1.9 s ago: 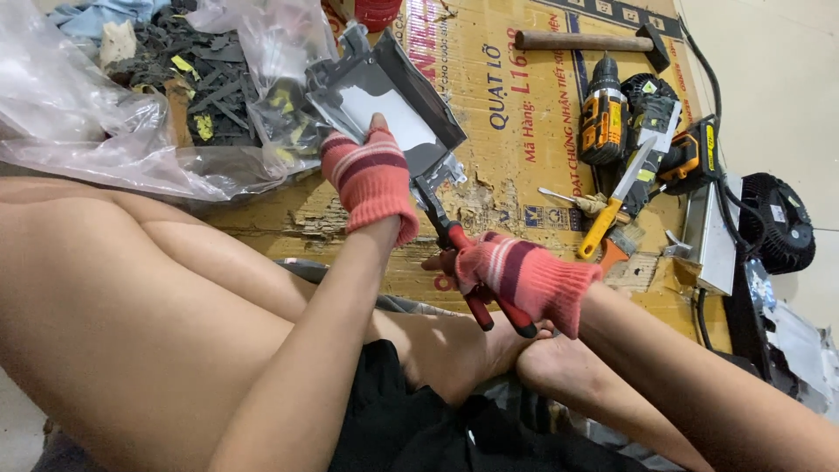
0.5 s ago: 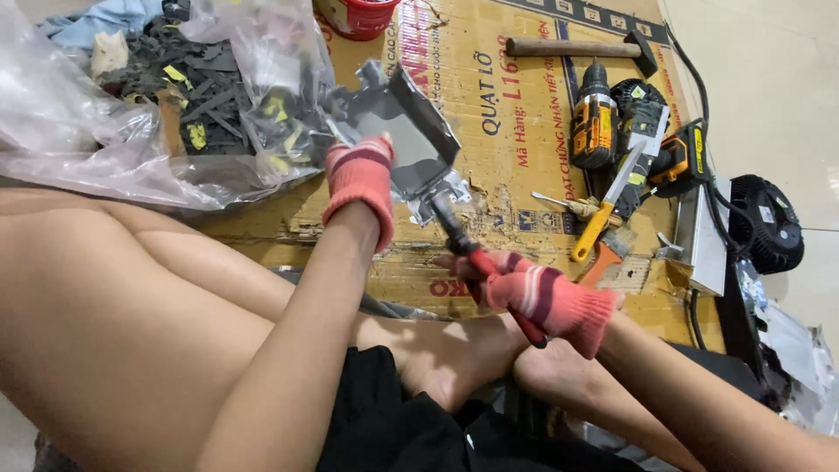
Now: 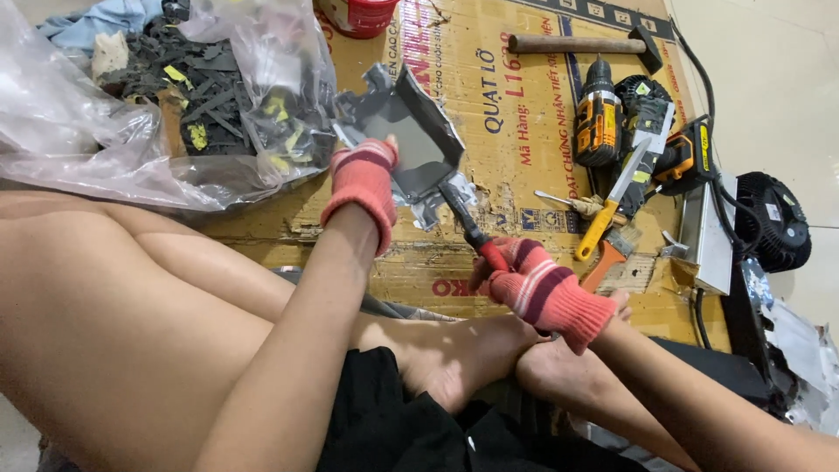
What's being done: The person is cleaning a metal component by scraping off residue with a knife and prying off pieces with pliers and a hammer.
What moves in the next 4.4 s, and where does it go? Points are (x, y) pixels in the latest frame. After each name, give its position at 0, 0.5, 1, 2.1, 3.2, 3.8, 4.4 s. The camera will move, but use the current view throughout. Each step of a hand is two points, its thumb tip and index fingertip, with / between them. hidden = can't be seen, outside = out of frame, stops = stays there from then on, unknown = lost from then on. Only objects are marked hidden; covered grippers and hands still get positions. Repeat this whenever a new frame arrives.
grey metal housing: (400, 142) (397, 137) (392, 144) (383, 127) (381, 133) (382, 135) (390, 135)
red-handled pliers: (485, 246) (484, 246) (481, 257) (484, 265) (482, 266) (472, 269) (463, 260)
left hand: (369, 136)/(361, 161) (374, 148)/(369, 171) (369, 151)/(369, 172) (361, 121)/(345, 137) (363, 113)/(351, 132) (366, 121)/(350, 147) (375, 128)/(362, 156)
right hand: (494, 289)/(467, 262) (499, 288)/(474, 275) (506, 297)/(462, 288) (494, 302)/(479, 288) (488, 301)/(473, 296) (487, 317)/(463, 286) (472, 297)/(448, 305)

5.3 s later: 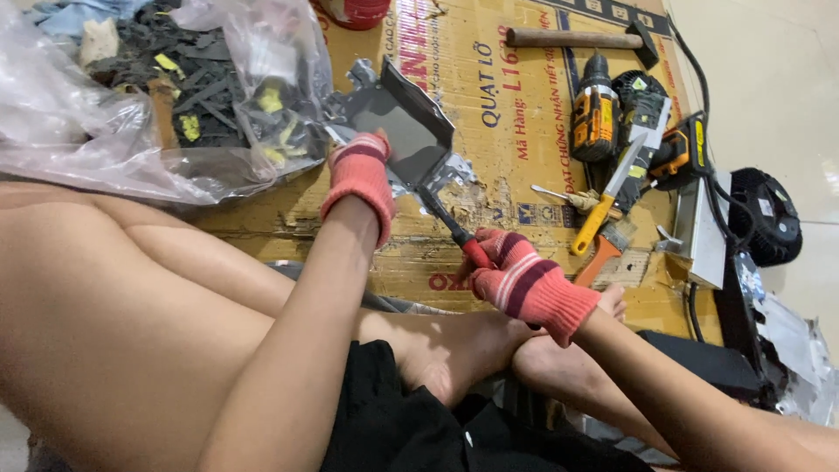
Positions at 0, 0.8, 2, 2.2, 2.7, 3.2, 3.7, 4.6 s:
grey metal housing: (397, 134) (412, 155) (397, 147) (399, 149) (398, 139) (438, 91) (482, 167) (492, 151)
red-handled pliers: (472, 249) hidden (550, 238) (550, 238) (550, 238) (550, 238) (550, 238) hidden
left hand: (370, 111)/(354, 131) (384, 122)/(368, 132) (381, 124)/(372, 127) (378, 124)/(370, 127) (381, 130)/(375, 130) (403, 119)/(390, 92) (469, 154)/(466, 129) (492, 149)/(448, 145)
right hand: (489, 286)/(458, 260) (419, 223)/(443, 117) (437, 177)/(458, 141) (432, 188)/(450, 175) (451, 154)/(445, 183) (503, 136)/(497, 137) (540, 161)/(532, 150) (521, 195)/(508, 196)

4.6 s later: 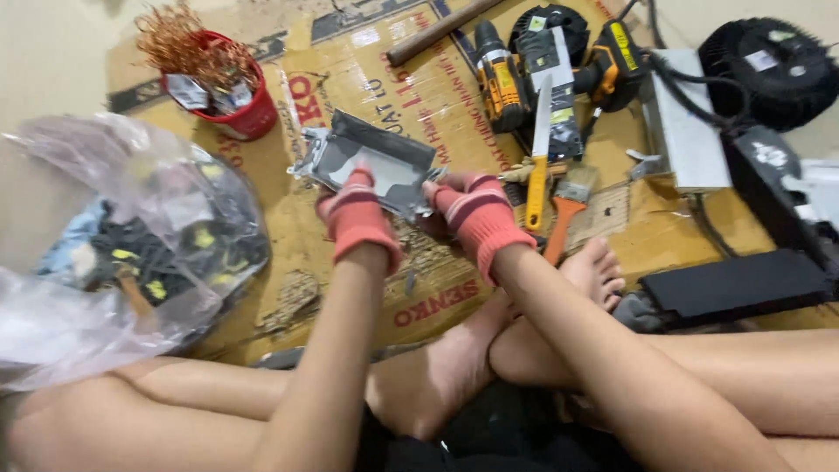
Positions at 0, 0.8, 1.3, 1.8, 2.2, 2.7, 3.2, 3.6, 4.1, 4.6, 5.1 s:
grey metal housing: (374, 164) (362, 220) (346, 182) (385, 173) (370, 177) (365, 177) (372, 172) (334, 166) (327, 162) (321, 164) (332, 166)
red-handled pliers: hidden (516, 221) (493, 254) (491, 244) (490, 230) (488, 229) (488, 230) (488, 234) (491, 240) (482, 231) (478, 231)
left hand: (358, 167)/(334, 181) (349, 217)/(319, 199) (314, 181)/(287, 180) (340, 197)/(347, 196) (338, 187)/(335, 207) (333, 190)/(327, 204) (327, 202)/(327, 197) (309, 165)/(279, 168) (311, 160)/(283, 144) (307, 164)/(274, 150) (309, 162)/(288, 152)
right hand: (427, 183)/(428, 187) (512, 264)/(532, 240) (477, 298)/(470, 306) (453, 309)/(442, 290) (460, 301)/(449, 283) (470, 290)/(442, 273) (456, 298)/(446, 282) (461, 282)/(464, 278) (465, 282)/(452, 289) (465, 276)/(445, 269) (454, 278)/(444, 272)

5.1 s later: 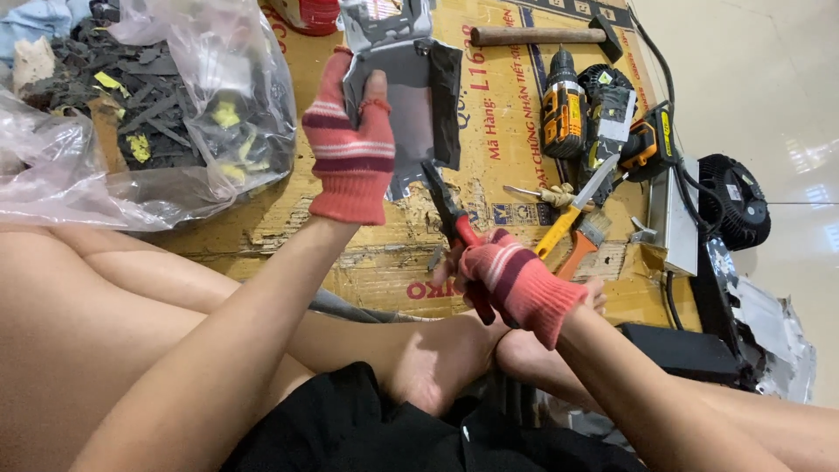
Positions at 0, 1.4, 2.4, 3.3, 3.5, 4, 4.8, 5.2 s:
grey metal housing: (400, 94) (347, 84) (354, 99) (366, 105) (372, 119) (368, 106) (373, 115) (379, 111)
red-handled pliers: (464, 232) (444, 229) (447, 235) (454, 239) (452, 238) (438, 236) (415, 246) (438, 243)
left hand: (380, 76)/(357, 50) (320, 104)/(331, 121) (310, 99)/(312, 104) (301, 67)/(286, 87) (311, 76)/(297, 97) (319, 78)/(308, 100) (328, 74)/(314, 96) (327, 77)/(305, 93)
right hand: (470, 270)/(457, 260) (463, 275)/(438, 265) (459, 277)/(438, 273) (479, 296)/(424, 251) (478, 291)/(430, 269) (463, 285)/(421, 278) (406, 279)/(417, 299) (444, 279)/(439, 246)

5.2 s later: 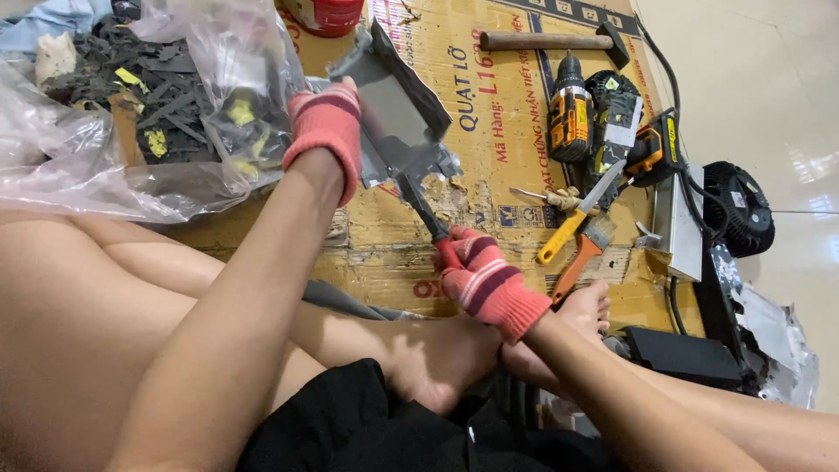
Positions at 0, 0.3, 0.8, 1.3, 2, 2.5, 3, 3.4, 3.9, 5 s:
grey metal housing: (388, 111) (381, 107) (369, 104) (368, 99) (371, 114) (362, 100) (356, 136) (403, 114) (412, 135) (455, 119)
red-handled pliers: (443, 243) (437, 241) (424, 234) (438, 249) (446, 220) (438, 215) (474, 251) (461, 238) (444, 240) (467, 230)
left hand: (339, 77)/(315, 92) (340, 86)/(323, 103) (346, 71)/(308, 91) (324, 73)/(307, 87) (322, 79)/(299, 93) (311, 69)/(285, 82) (330, 79)/(320, 51) (387, 74)/(378, 45) (403, 89)/(395, 59) (278, 53)/(266, 53)
right hand: (448, 279)/(444, 246) (453, 284)/(429, 240) (434, 283)/(422, 259) (446, 300)/(419, 280) (467, 269)/(430, 258) (436, 255)/(442, 255) (494, 291)/(476, 276) (483, 281)/(464, 282) (464, 274)/(444, 265) (472, 266)/(453, 256)

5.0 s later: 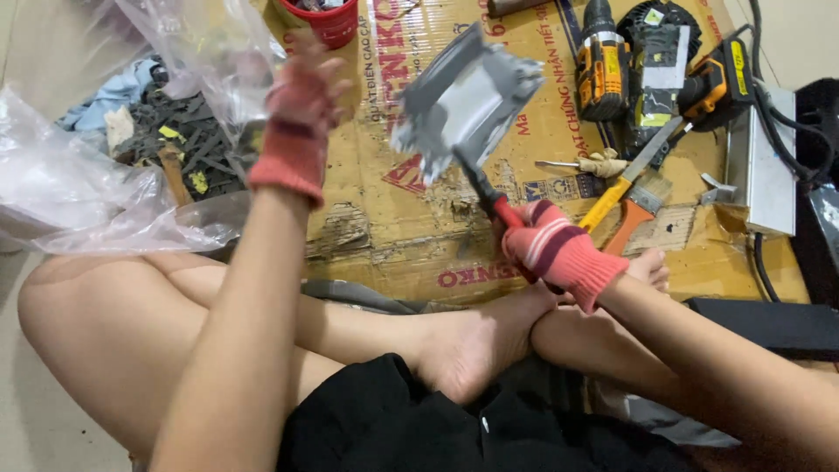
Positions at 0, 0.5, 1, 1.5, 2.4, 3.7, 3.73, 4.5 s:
grey metal housing: (467, 102) (457, 106) (419, 114) (445, 143) (445, 148) (412, 133) (416, 135) (454, 162)
red-handled pliers: (502, 210) (470, 229) (509, 205) (516, 211) (491, 218) (478, 229) (476, 228) (479, 237)
left hand: (307, 88)/(298, 92) (424, 103)/(381, 96) (392, 100)/(382, 87) (422, 140)/(377, 100) (474, 104)/(423, 127) (420, 84)/(372, 105) (423, 88)/(384, 109) (469, 125)/(421, 131)
right hand: (512, 245)/(493, 237) (479, 268)/(442, 259) (520, 260)/(474, 231) (527, 251)/(500, 240) (494, 263)/(481, 243) (495, 265)/(468, 243) (495, 264)/(468, 239) (467, 264)/(472, 260)

